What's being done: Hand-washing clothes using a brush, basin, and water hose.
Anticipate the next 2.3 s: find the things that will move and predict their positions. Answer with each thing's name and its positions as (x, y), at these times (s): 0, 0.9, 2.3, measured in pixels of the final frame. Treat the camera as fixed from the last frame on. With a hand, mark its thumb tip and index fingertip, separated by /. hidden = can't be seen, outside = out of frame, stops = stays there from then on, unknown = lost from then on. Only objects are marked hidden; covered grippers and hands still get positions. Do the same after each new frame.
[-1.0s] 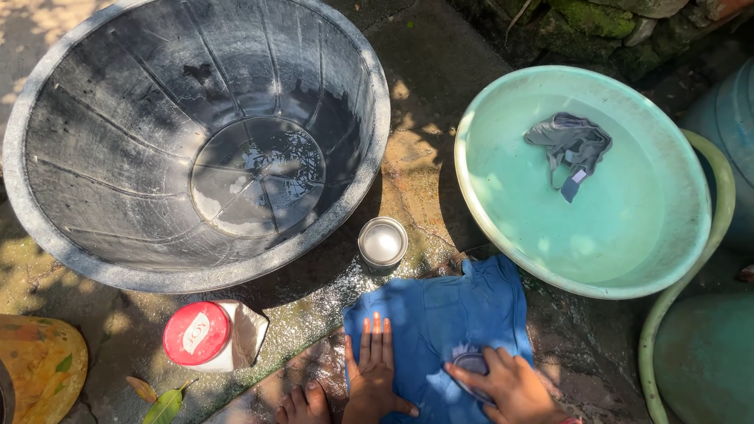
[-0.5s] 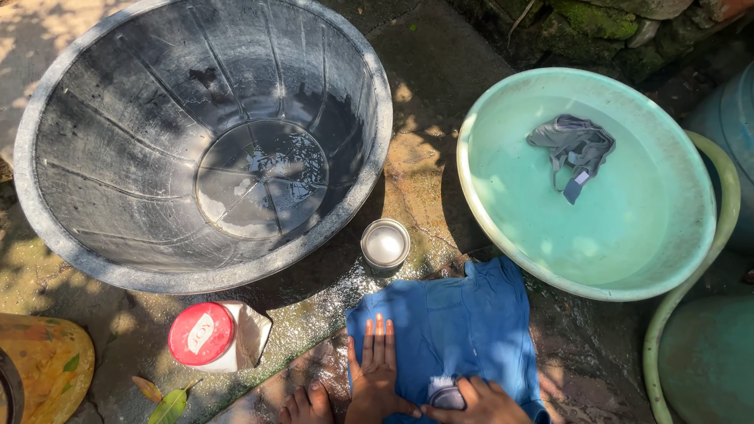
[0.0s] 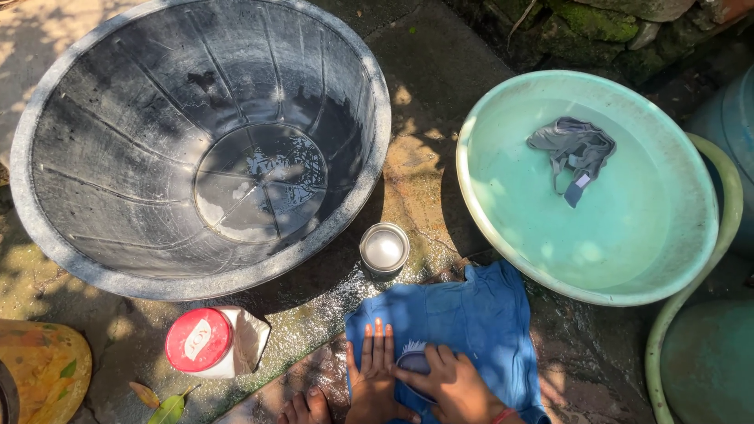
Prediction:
purple oval scrub brush: (415, 366) (578, 369) (588, 402)
left hand: (413, 423)/(385, 331) (408, 363)/(387, 328) (401, 374)/(398, 363)
right hand: (438, 388)/(405, 338) (553, 397)/(566, 334) (454, 396)/(457, 346)

